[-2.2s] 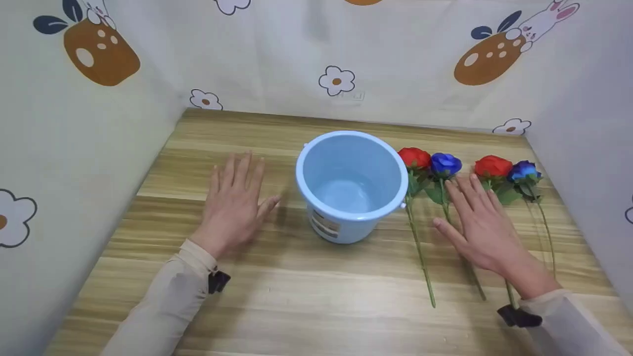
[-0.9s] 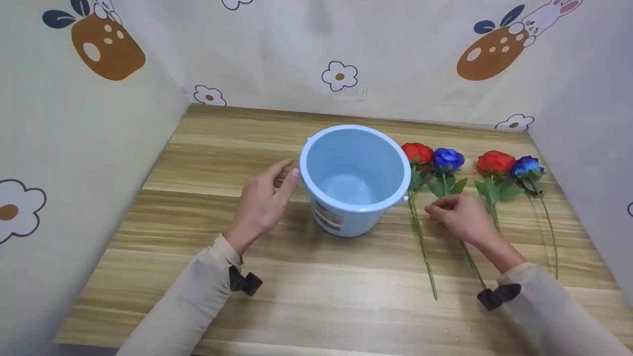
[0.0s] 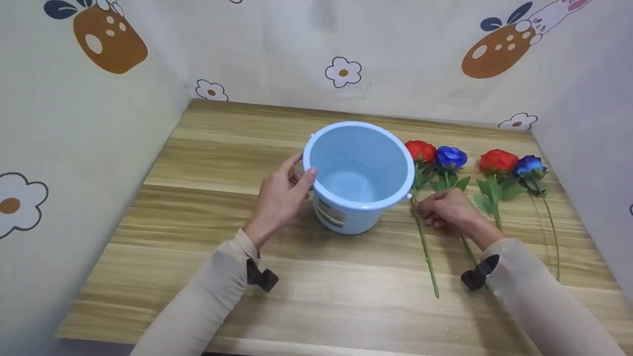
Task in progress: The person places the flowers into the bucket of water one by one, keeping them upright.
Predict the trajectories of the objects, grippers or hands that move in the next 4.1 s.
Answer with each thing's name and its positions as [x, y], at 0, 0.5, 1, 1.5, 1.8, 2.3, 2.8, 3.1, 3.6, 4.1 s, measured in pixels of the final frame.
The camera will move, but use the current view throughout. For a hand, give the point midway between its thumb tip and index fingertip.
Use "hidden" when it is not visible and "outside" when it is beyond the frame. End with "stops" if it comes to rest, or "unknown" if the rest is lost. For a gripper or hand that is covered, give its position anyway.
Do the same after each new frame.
red rose: [415, 203] [415, 202] [414, 197] [418, 188] [422, 183] [430, 176] [429, 169] [429, 162] [426, 144] [419, 123]
right hand: [414, 212] [411, 213] [407, 204] [410, 193] [415, 187] [422, 177] [421, 168] [421, 160] [421, 139] [416, 116]

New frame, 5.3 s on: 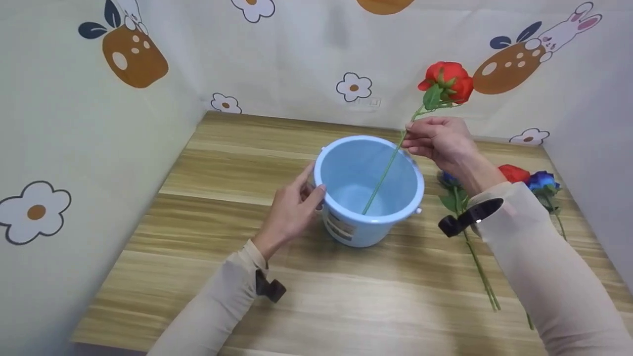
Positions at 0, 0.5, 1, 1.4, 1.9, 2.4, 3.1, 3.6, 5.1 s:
red rose: [405, 133] [390, 128] [375, 129] [364, 129] [352, 131] [342, 139] [334, 140] [327, 143] [329, 146]
right hand: [400, 129] [380, 134] [366, 139] [355, 144] [345, 151] [337, 163] [331, 167] [329, 169] [408, 145]

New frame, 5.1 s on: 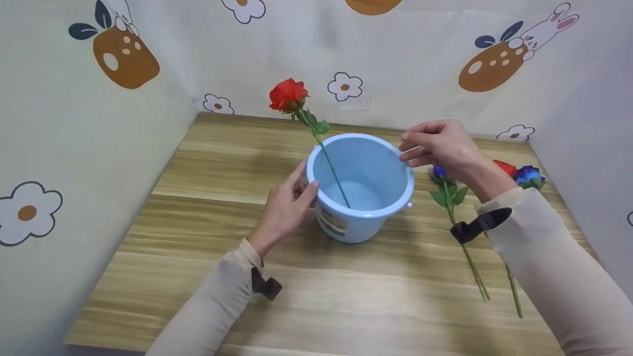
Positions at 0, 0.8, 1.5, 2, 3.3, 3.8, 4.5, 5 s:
blue rose: [451, 215] [451, 215] [451, 215] [451, 215] [450, 214] [448, 211] [445, 209] [443, 203]
right hand: [397, 141] [446, 177] [447, 206] [446, 213] [444, 218] [443, 216] [439, 204] [439, 197]

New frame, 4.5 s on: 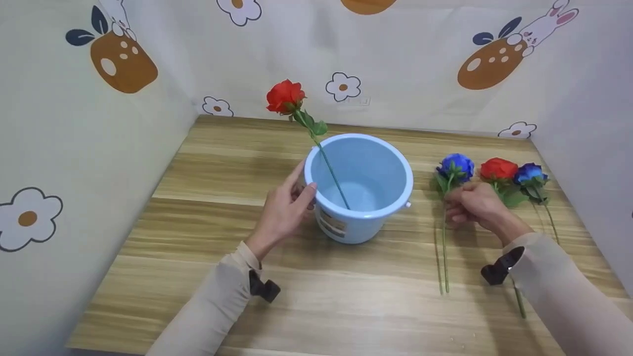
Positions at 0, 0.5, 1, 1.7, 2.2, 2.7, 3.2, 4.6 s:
blue rose: [445, 209] [443, 203] [442, 200] [440, 198] [440, 192] [440, 187] [437, 179] [424, 152]
right hand: [440, 203] [439, 196] [437, 192] [438, 187] [440, 177] [441, 171] [437, 162] [435, 138]

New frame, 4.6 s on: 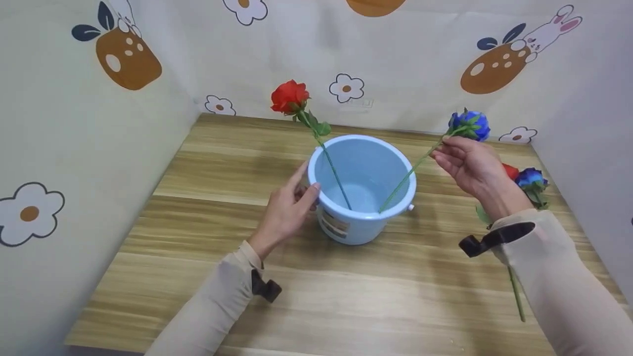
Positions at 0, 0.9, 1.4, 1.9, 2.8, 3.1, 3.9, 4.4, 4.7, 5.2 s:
blue rose: [427, 155] [414, 148] [405, 144] [395, 141] [364, 146] [356, 149] [344, 149] [337, 152] stops
right hand: [438, 141] [416, 140] [404, 140] [392, 142] [361, 150] [352, 154] [340, 154] [335, 155] [340, 155] [364, 141]

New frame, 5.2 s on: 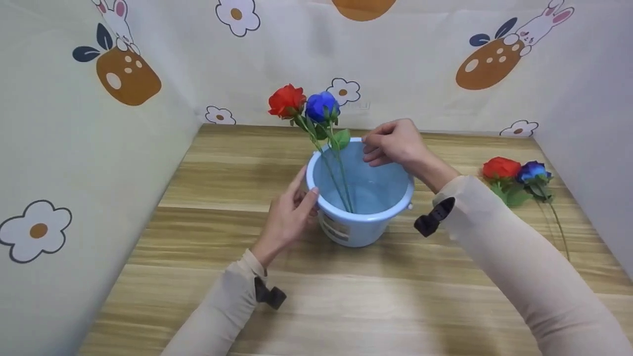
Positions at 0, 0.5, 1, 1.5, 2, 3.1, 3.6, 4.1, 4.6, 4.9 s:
red rose: [502, 198] [502, 198] [502, 198] [502, 198] [502, 198] [502, 198] [502, 198] [489, 221] stops
right hand: [361, 143] [401, 133] [449, 144] [475, 166] [496, 184] [504, 220] [504, 228] [492, 224] [487, 220] [481, 228]

